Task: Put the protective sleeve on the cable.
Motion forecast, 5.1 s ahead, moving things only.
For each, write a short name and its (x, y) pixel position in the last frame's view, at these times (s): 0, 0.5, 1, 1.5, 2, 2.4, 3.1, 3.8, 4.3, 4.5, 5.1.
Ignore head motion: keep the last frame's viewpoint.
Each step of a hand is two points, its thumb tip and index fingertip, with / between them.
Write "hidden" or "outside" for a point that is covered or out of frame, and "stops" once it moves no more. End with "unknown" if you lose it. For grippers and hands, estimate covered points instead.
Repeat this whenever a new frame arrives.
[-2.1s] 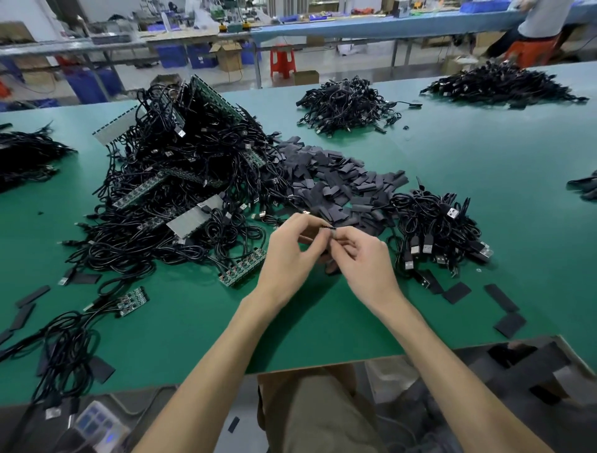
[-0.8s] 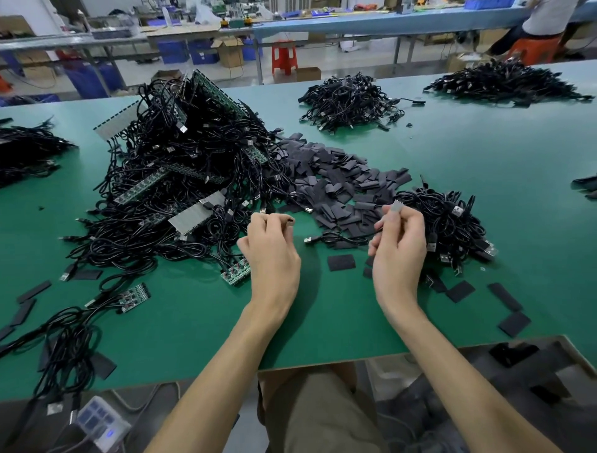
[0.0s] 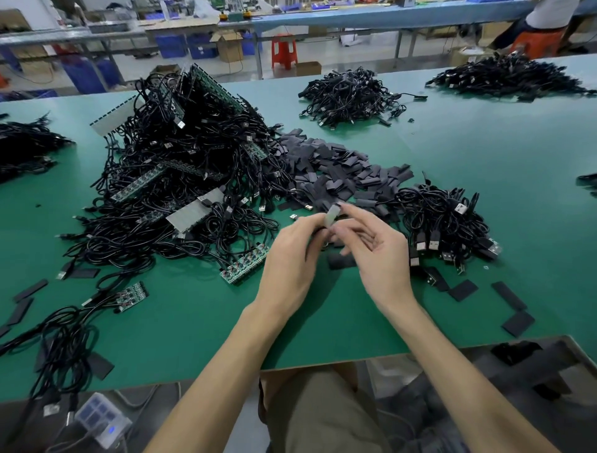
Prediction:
black USB cable with small circuit board: (331, 216) (308, 213) (322, 227) (328, 232) (322, 227) (320, 229) (323, 227) (324, 228) (323, 229) (323, 231) (317, 231)
dark gray protective sleeve: (340, 262) (338, 259) (348, 243) (356, 236) (355, 239) (353, 238) (349, 234) (345, 233) (344, 234) (343, 236) (338, 239)
left hand: (324, 232)/(328, 218) (297, 219)/(300, 210) (313, 230)/(316, 228) (319, 234)/(322, 232) (315, 233)/(316, 225) (312, 232)/(315, 227) (311, 229)/(315, 226) (311, 229)/(315, 226) (297, 240)/(314, 228) (298, 236)/(315, 228) (298, 231)/(313, 228)
right hand: (337, 228)/(337, 208) (316, 262)/(325, 252) (339, 233)/(346, 227) (338, 232)/(351, 227) (339, 236)/(338, 237) (343, 236)/(336, 229) (342, 237)/(339, 224) (341, 233)/(334, 224) (340, 236)/(332, 232) (339, 237)/(331, 235) (329, 241)/(322, 236)

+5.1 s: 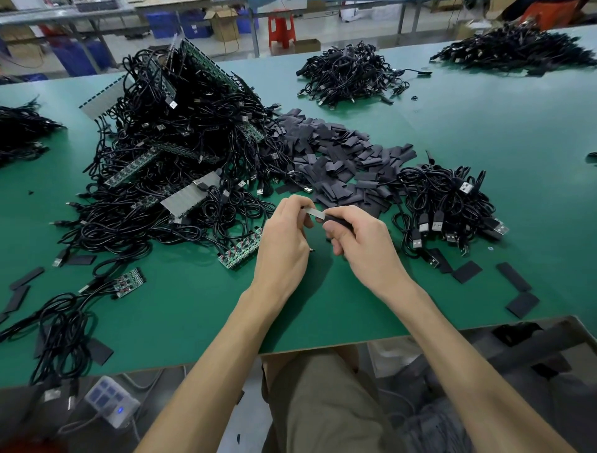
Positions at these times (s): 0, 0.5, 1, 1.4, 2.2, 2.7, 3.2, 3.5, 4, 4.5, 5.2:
black USB cable with small circuit board: (316, 214) (320, 215) (333, 213) (332, 211) (330, 216) (331, 218) (330, 220) (330, 219) (329, 219) (326, 218) (328, 214)
dark gray protective sleeve: (339, 221) (339, 220) (357, 211) (354, 207) (348, 214) (347, 213) (348, 214) (346, 213) (344, 213) stops
left hand: (296, 214)/(312, 211) (296, 225)/(316, 212) (317, 213)/(325, 212) (322, 211)/(326, 212) (323, 217)/(325, 217) (327, 224)/(329, 219) (322, 221)/(323, 223) (320, 219)/(321, 224) (315, 219)/(318, 224) (309, 222)/(315, 225) (321, 212)/(320, 218)
right hand: (329, 223)/(322, 219) (329, 220)/(324, 216) (343, 202)/(351, 203) (350, 202)/(346, 205) (337, 214)/(334, 214) (338, 213)/(334, 215) (338, 214)/(336, 216) (338, 214)/(335, 215) (336, 214)/(335, 214) (334, 213)/(334, 214) (341, 210)/(337, 207)

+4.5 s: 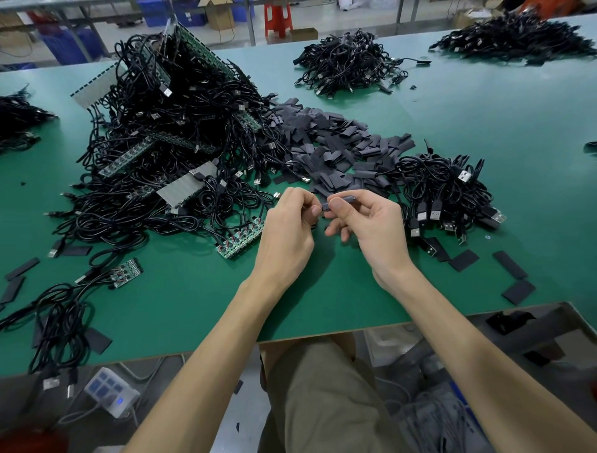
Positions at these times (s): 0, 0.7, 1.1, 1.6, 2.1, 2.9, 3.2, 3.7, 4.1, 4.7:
dark gray protective sleeve: (340, 202) (340, 199) (327, 196) (324, 199) (322, 203) (325, 200) stops
left hand: (308, 210)/(314, 213) (319, 200)/(319, 206) (318, 200)/(321, 195) (307, 203)/(315, 196) (302, 206)/(318, 198) (308, 199)/(318, 198) (318, 200)/(325, 192) (313, 205)/(327, 190) (306, 210)/(327, 192) (308, 207)/(327, 191)
right hand: (332, 201)/(332, 202) (339, 198)/(336, 196) (338, 199)/(328, 184) (325, 215)/(329, 181) (335, 203)/(319, 194) (337, 198)/(332, 195) stops

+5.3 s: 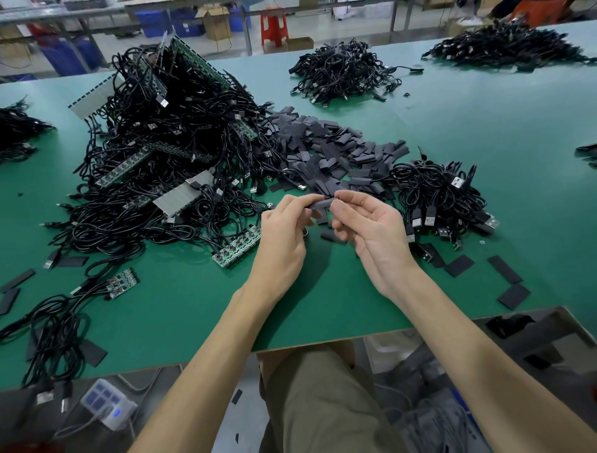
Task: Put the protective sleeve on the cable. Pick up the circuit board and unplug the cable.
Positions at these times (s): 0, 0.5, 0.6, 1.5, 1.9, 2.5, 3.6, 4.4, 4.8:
black USB cable with small circuit board: (320, 205) (318, 206) (317, 206) (337, 214) (351, 219) (387, 158) (421, 187) stops
dark gray protective sleeve: (322, 205) (320, 206) (319, 206) (362, 187) (381, 178) (394, 126) (428, 158) stops
green circuit board strip: (236, 246) (236, 246) (236, 246) (236, 246) (236, 246) (236, 246) (259, 234) (229, 231) (227, 224)
black USB cable with small circuit board: hidden hidden hidden hidden hidden hidden (288, 249) (332, 213) (328, 216)
gray-backed circuit board panel: (183, 193) (183, 193) (183, 193) (183, 193) (183, 193) (183, 193) (183, 193) (183, 193) (176, 182)
left hand: (299, 210)/(319, 197) (286, 230)/(318, 200) (285, 230)/(316, 200) (319, 220)/(324, 219) (339, 231)/(339, 216) (393, 154)/(391, 152) (269, 231)/(260, 224) (217, 243)/(226, 212) (210, 217)/(222, 191)
right hand: (334, 208)/(334, 199) (328, 210)/(333, 201) (328, 210)/(332, 201) (368, 184)/(356, 182) (386, 177)/(373, 174) (328, 223)/(327, 214) (305, 236)/(309, 213) (345, 207)/(332, 208) (340, 211)/(328, 213)

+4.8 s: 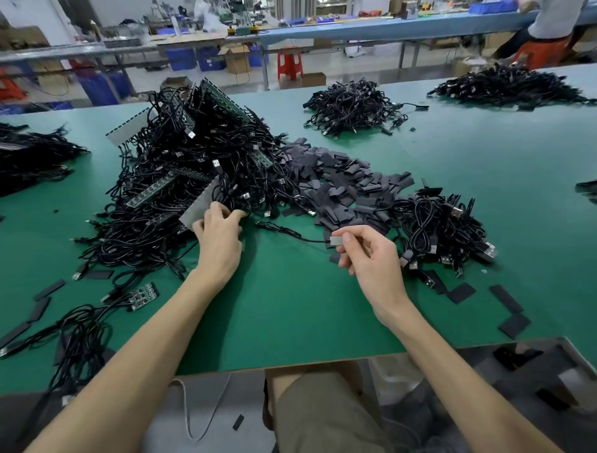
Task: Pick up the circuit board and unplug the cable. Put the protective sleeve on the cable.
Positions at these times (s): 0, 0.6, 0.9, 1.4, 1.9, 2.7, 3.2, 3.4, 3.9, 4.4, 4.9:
green circuit board strip: (242, 246) (240, 237) stops
black USB cable with small circuit board: (336, 241) (333, 238) (337, 235) (310, 222) (308, 220) (300, 234) (304, 237) (310, 225) (313, 240) stops
dark gray protective sleeve: (335, 258) (335, 258) (335, 258) (340, 256) (332, 258) (330, 236) stops
left hand: (226, 238)/(237, 215) (252, 214)/(249, 211) (328, 240)/(331, 248) (307, 222)/(310, 239) (304, 219)/(308, 238) (312, 232)/(311, 246) (319, 240)/(312, 248) (313, 227)/(312, 240) (310, 232)/(299, 257) stops
right hand: (347, 237)/(335, 238) (339, 234)/(336, 233) (335, 238)/(337, 232) (331, 260)/(338, 242) (325, 247)/(338, 243) (321, 242)/(322, 236) (323, 235)/(323, 232) (327, 228)/(324, 228) (328, 230)/(325, 229) (326, 231)/(324, 230) (324, 235)/(323, 229)

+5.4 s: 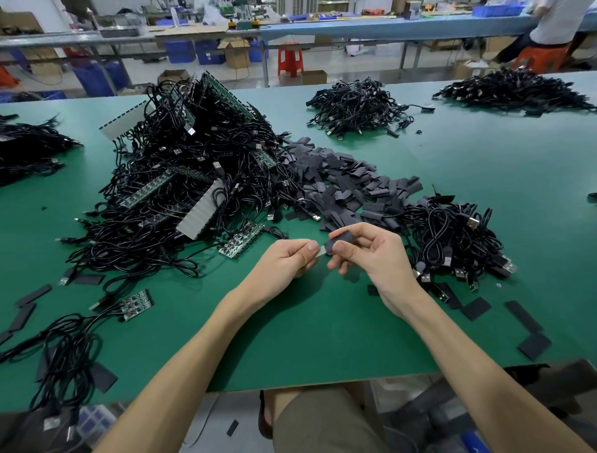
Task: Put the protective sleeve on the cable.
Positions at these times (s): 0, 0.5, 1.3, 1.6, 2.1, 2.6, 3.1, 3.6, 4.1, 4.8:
dark gray protective sleeve: (338, 242) (334, 246) (344, 241) (341, 245) (335, 250) stops
left hand: (318, 242)/(300, 267) (317, 242)/(299, 266) (319, 255)/(319, 245) (315, 251)/(317, 246) (315, 253)/(318, 246) (315, 254)/(316, 250) (318, 257)/(319, 253) (319, 255)/(315, 252) stops
right hand: (334, 245)/(333, 237) (330, 249)/(328, 242) (336, 243)/(338, 237) (333, 248)/(334, 243) (325, 258)/(327, 248) (324, 262)/(324, 253) (327, 259)/(325, 251) (328, 259)/(328, 248) (326, 261)/(325, 249) (323, 260)/(323, 249)

